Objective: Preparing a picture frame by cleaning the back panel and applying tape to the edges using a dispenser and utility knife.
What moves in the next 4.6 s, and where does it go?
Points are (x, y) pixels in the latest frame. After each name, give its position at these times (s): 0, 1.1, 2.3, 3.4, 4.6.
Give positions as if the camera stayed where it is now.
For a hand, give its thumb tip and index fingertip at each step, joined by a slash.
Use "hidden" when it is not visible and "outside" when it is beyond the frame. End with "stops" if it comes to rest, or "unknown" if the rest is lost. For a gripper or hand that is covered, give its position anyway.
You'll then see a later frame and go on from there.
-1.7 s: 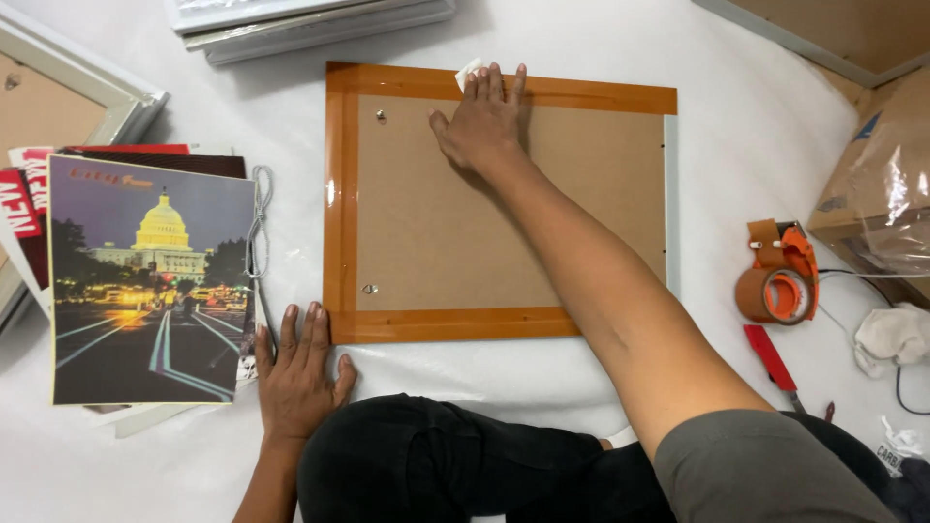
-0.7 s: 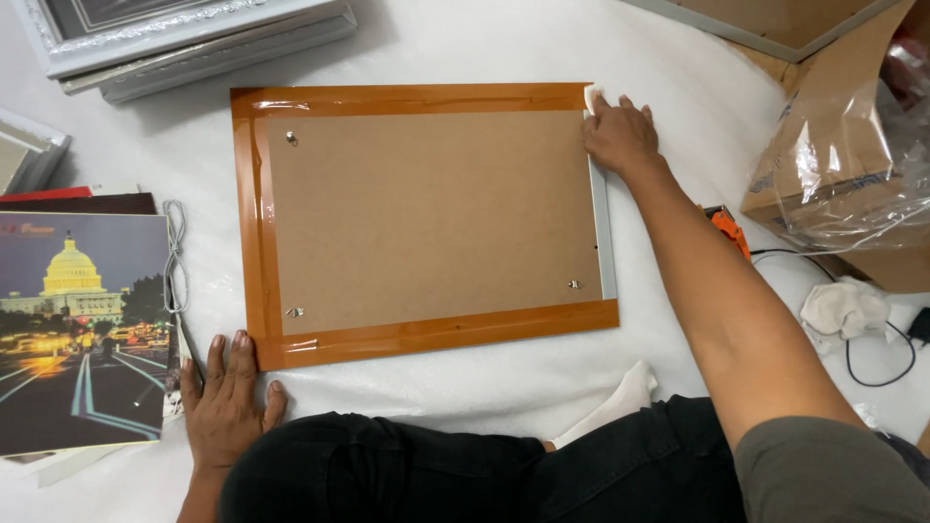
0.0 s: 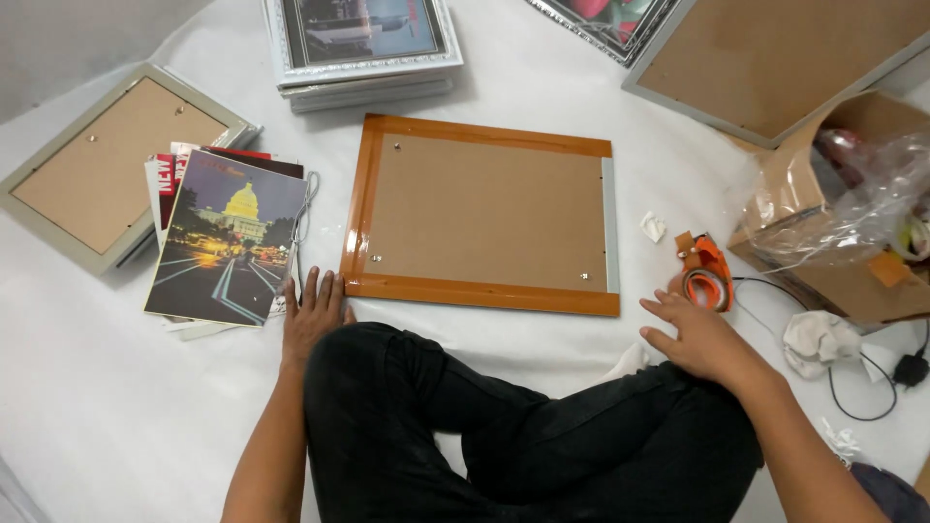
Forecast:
picture frame with brown-taped back: (485, 214) (480, 215) (476, 228) (459, 237) (477, 218)
orange tape dispenser: (703, 273) (703, 273) (703, 273) (654, 231) (590, 217)
left hand: (346, 306)/(340, 272) (388, 207)/(338, 200) (382, 181)/(336, 208) (416, 190)/(375, 169) (543, 170)/(549, 191)
right hand: (649, 331)/(643, 304) (607, 233)/(628, 226) (621, 236)/(630, 256) (673, 237)/(686, 223) (587, 232)/(611, 202)

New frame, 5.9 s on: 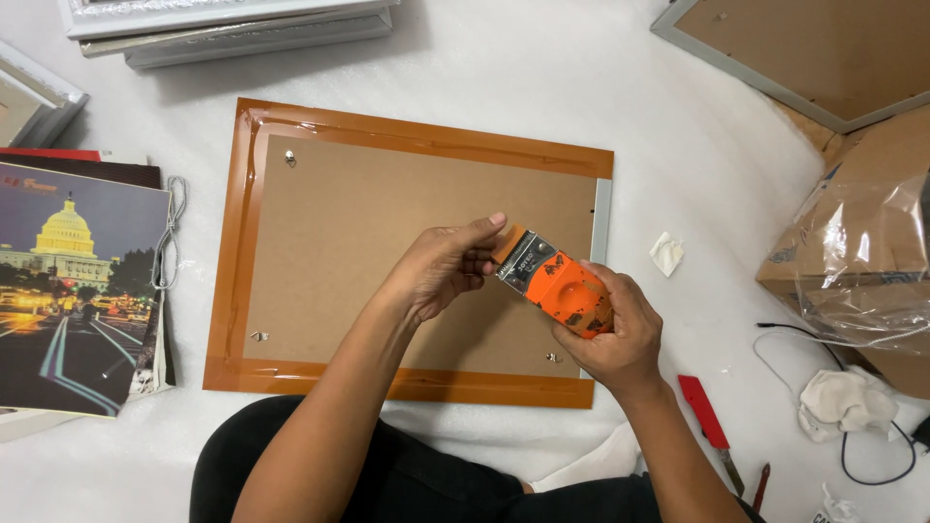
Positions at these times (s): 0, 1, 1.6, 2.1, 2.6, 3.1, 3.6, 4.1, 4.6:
orange tape dispenser: (558, 285) (547, 291) (605, 286) (598, 270) (582, 256) stops
left hand: (503, 216)/(500, 245) (498, 230)/(494, 239) (571, 151)/(552, 156) (573, 159)/(560, 150) (573, 156)/(562, 150) stops
right hand: (549, 312)/(588, 266) (541, 328)/(571, 264) (585, 327)/(629, 269) (570, 305)/(616, 260) (558, 279)/(598, 244) stops

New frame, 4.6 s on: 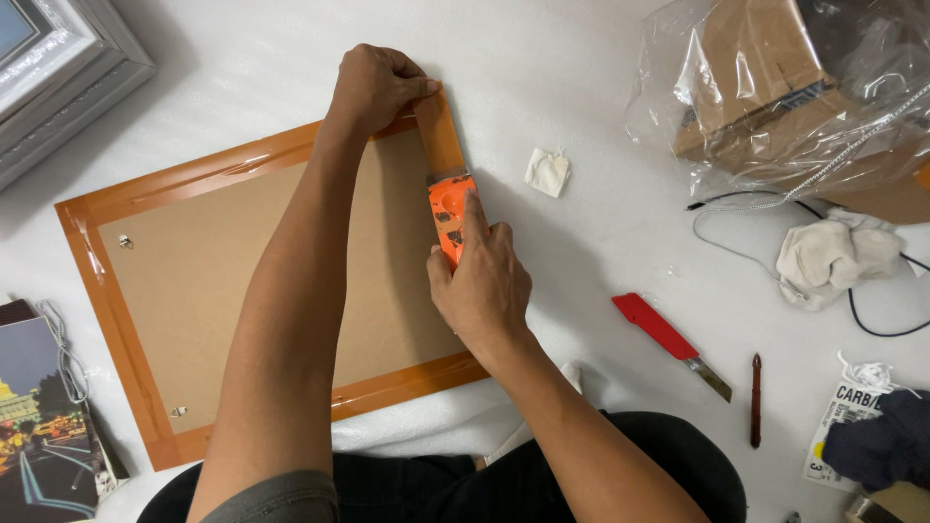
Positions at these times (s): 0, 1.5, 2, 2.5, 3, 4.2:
left hand: (433, 88)/(423, 85) (435, 87)/(425, 86) (435, 86)/(424, 85) (431, 84)/(383, 15) (457, 98)/(389, 7) (445, 73)/outside

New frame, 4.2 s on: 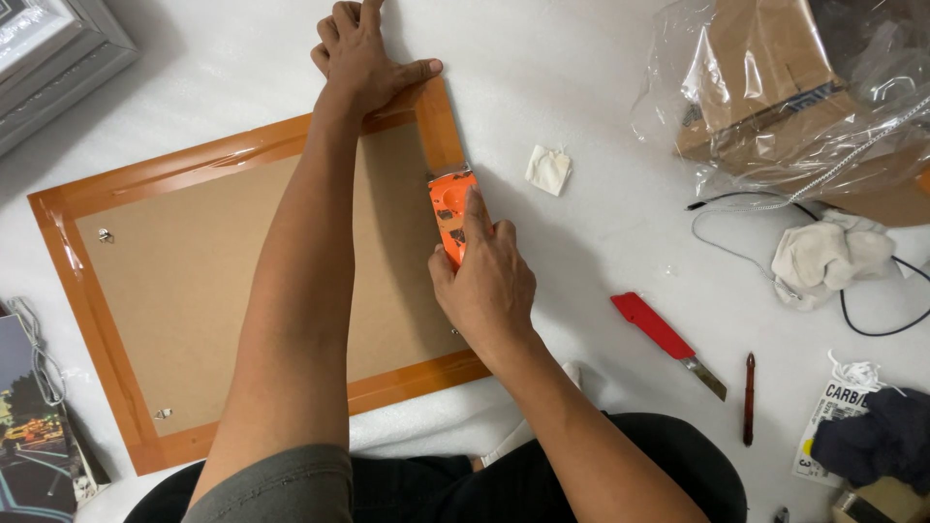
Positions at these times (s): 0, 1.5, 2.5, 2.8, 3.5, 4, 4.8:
orange tape dispenser: (453, 215) (455, 212) (460, 210) (461, 209) (456, 208) (449, 215) (501, 384)
left hand: (443, 71)/outside (431, 115)/(441, 67) (426, 175)/(452, 93) (440, 196)/(460, 105) (435, 231)/(470, 138) (430, 234)/(465, 143) (430, 221)/(465, 135)
right hand: (444, 251)/(477, 188) (449, 249)/(481, 187) (454, 250)/(484, 185) (453, 252)/(486, 184) (440, 232)/(471, 181) (438, 246)/(461, 189) (489, 427)/(512, 364)

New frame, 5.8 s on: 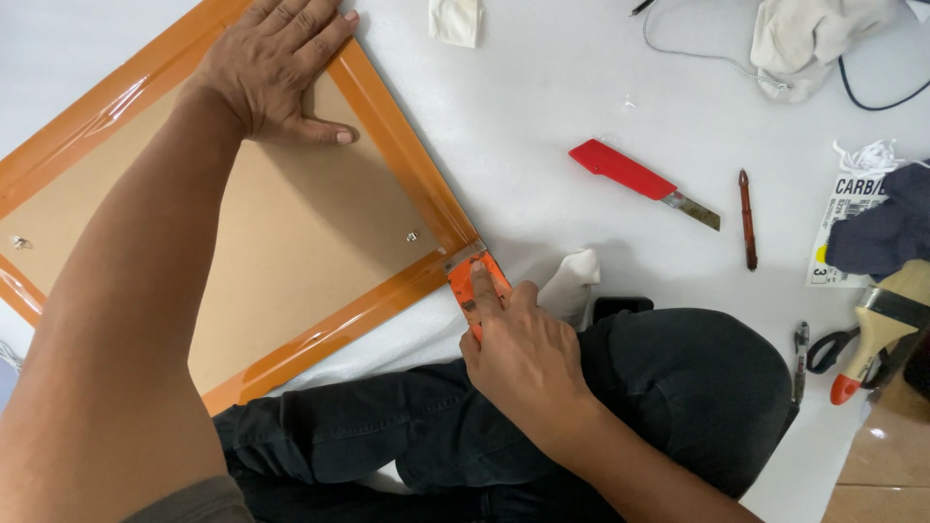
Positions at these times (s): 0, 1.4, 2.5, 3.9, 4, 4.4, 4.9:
orange tape dispenser: (477, 288) (475, 288) (472, 304) (478, 288) (480, 289) (492, 286) (486, 336)
left hand: (352, 141)/(355, 14) (352, 144)/(353, 19) (421, 305)/(456, 203) (448, 270)/(461, 217) (451, 266)/(466, 212) (450, 224)/(465, 179) (463, 284)/(476, 235)
right hand: (473, 332)/(487, 268) (473, 333)/(488, 270) (469, 345)/(478, 282) (490, 338)/(480, 272) (492, 336)/(482, 268) (512, 321)/(487, 260) (482, 379)/(478, 302)

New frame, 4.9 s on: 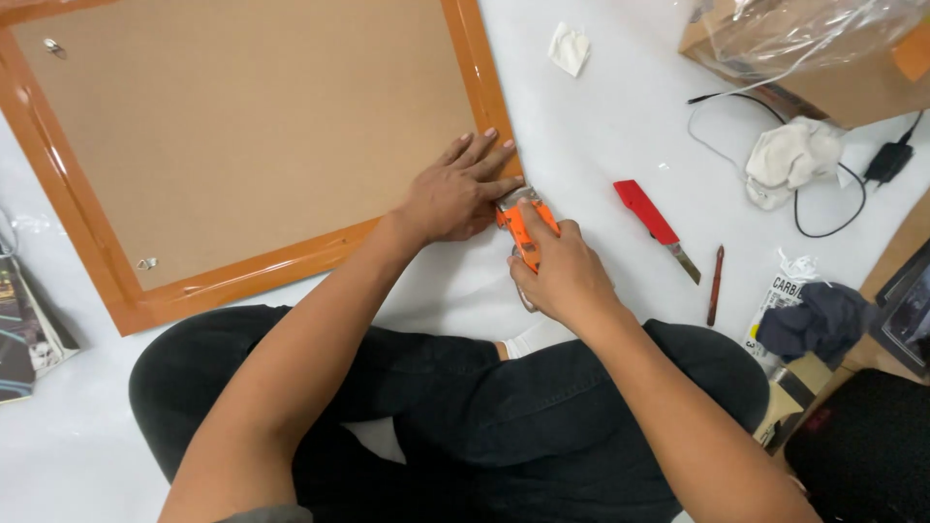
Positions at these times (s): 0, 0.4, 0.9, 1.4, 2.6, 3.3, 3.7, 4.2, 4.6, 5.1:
left hand: (485, 222)/(517, 180) (482, 220)/(516, 179) (484, 218)/(514, 178) (508, 186)/(509, 169) (516, 208)/(505, 156) (518, 209)/(505, 155) (520, 211)/(507, 155) (520, 213)/(506, 155) (520, 208)/(506, 156) (513, 196)/(508, 160)
right hand: (515, 265)/(526, 208) (522, 263)/(520, 207) (532, 274)/(530, 220) (530, 281)/(531, 219) (530, 283)/(539, 225) (533, 290)/(538, 219) (536, 291)/(542, 225) (536, 287)/(542, 224) (530, 281)/(540, 218) (531, 268)/(541, 212)

